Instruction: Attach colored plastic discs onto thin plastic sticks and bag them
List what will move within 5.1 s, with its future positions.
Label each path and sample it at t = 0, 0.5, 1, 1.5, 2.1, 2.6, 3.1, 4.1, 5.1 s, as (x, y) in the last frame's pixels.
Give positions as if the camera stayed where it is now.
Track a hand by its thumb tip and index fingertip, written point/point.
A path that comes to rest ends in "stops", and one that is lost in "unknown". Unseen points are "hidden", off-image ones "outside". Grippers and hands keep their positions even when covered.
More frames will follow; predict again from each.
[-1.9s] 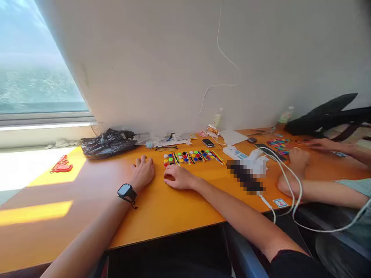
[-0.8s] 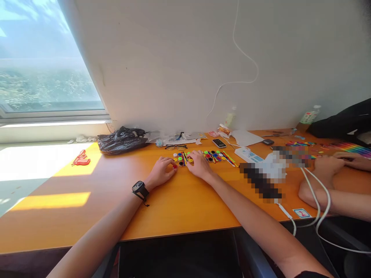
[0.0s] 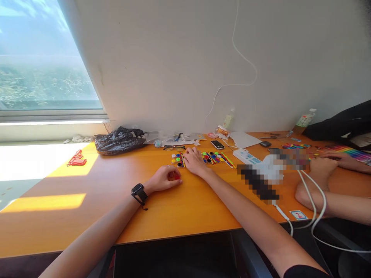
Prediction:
red plastic disc: (176, 176) (176, 178) (177, 179) (177, 178) (175, 173) (176, 169) (176, 165) (176, 175) hidden
thin red plastic stick: (183, 160) (183, 157) hidden hidden (184, 154) (183, 159) (182, 161) (179, 167) (179, 175)
left hand: (181, 181)/(179, 178) (181, 183)/(179, 179) (181, 183)/(179, 179) (181, 183)/(179, 179) (180, 179)/(179, 174) (182, 173)/(179, 172) (182, 168)/(182, 170) (180, 176)/(176, 180) unknown
right hand: (185, 157)/(183, 160) (183, 155)/(182, 158) (181, 155)/(180, 158) (182, 154)/(181, 157) (185, 155)/(183, 158) (184, 157)/(184, 163) (180, 162)/(181, 164) (174, 170)/(179, 174) (178, 178)/(183, 181)

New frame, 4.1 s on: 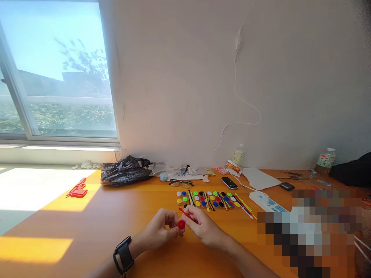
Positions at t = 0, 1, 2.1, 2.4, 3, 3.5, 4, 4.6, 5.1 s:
red plastic disc: (181, 225) hidden (183, 236) stops
thin red plastic stick: (187, 214) (186, 224) (181, 210) (180, 206) (182, 201) (182, 215) (180, 230) (181, 233) (180, 235)
right hand: (179, 217)/(185, 222) (182, 227)/(188, 232) (188, 211)/(188, 212) (189, 209)/(188, 214) (190, 203)/(190, 211) (185, 213)/(184, 218) (185, 231)/(188, 229) (185, 234)/(187, 232) (184, 236)/(189, 233)

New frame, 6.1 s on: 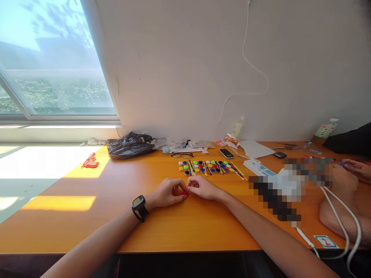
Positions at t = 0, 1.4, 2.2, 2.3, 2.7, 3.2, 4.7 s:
red plastic disc: (186, 193) (168, 169) (170, 168) (170, 167) stops
thin red plastic stick: (184, 192) (168, 165) stops
left hand: (186, 197)/(186, 194) (167, 175)/(168, 170) (170, 175)/(172, 173) (171, 176)/(173, 174) (171, 177)/(173, 169) (169, 176)/(171, 166) (181, 180)/(184, 178)
right hand: (187, 191)/(189, 190) (184, 188)/(186, 189) (193, 179)/(194, 181) (194, 178)/(194, 179) (192, 181)/(192, 181) (192, 178)/(192, 176) (194, 177)/(190, 177)

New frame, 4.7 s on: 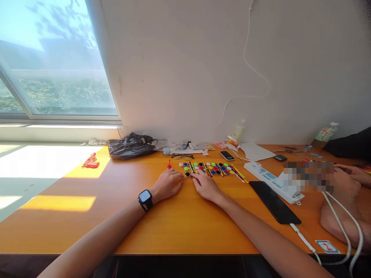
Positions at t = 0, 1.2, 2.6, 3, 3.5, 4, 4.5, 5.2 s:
yellow plastic disc: (181, 171) (186, 198) (193, 198) (193, 198) (191, 195) (190, 190) stops
thin yellow plastic stick: (191, 168) (192, 177) (188, 185) (189, 184) (187, 184) (189, 189) stops
left hand: (181, 182)/(184, 180) (188, 201)/(191, 198) (187, 187)/(179, 193) (187, 187)/(185, 192) (185, 184)/(189, 186) (186, 190)/(187, 193) (187, 191)/(187, 194) (188, 193)/(187, 196)
right hand: (194, 179)/(190, 179) (195, 181)/(196, 184) (186, 186)/(189, 185) (187, 185)/(190, 185) (192, 204)/(192, 194) (187, 197)/(187, 190) stops

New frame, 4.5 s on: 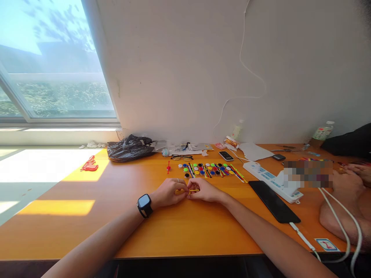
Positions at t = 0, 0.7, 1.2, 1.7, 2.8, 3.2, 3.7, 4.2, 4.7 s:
red plastic disc: (169, 168) (169, 168) (168, 168) (169, 166) (172, 185) (172, 184) hidden hidden hidden
thin red plastic stick: (169, 166) (169, 166) (169, 165) (169, 164) (172, 197) (172, 198) (172, 185) hidden hidden
yellow plastic disc: (191, 191) (190, 191) (188, 193) (187, 192) (184, 187) (183, 189) (180, 189) hidden hidden
thin yellow plastic stick: (190, 191) (190, 191) (185, 193) (184, 191) (184, 185) (181, 192) (178, 194) (168, 180) hidden
left hand: (187, 192)/(187, 196) (188, 195)/(187, 197) (168, 172)/(169, 171) (171, 173)/(174, 172) (177, 185)/(177, 189) (178, 182)/(181, 185) (181, 184)/(182, 186) (169, 182)/(171, 183) (177, 184)/(186, 176)
right hand: (187, 198)/(188, 192) (186, 198)/(189, 192) (187, 199)/(189, 193) (185, 198)/(187, 193) (182, 194)/(181, 186) (185, 191)/(183, 189) (183, 191)/(182, 190) (193, 179)/(192, 175) (191, 182)/(192, 175)

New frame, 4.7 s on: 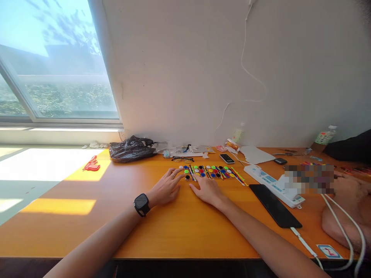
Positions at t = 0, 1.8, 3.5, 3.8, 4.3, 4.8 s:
black plastic disc: (187, 178) (187, 183) (184, 190) stops
thin black plastic stick: (190, 172) (190, 172) (188, 189) (187, 196) (182, 196) (183, 192)
left hand: (178, 186)/(187, 178) (186, 191)/(190, 188) (189, 196)/(187, 189) (186, 186)/(186, 189) (184, 183)/(183, 186) (184, 188)/(185, 192)
right hand: (191, 184)/(193, 177) (190, 185)/(192, 185) (190, 183)/(189, 185) (188, 184)/(187, 187) (187, 195)/(191, 193) (187, 195)/(188, 196)

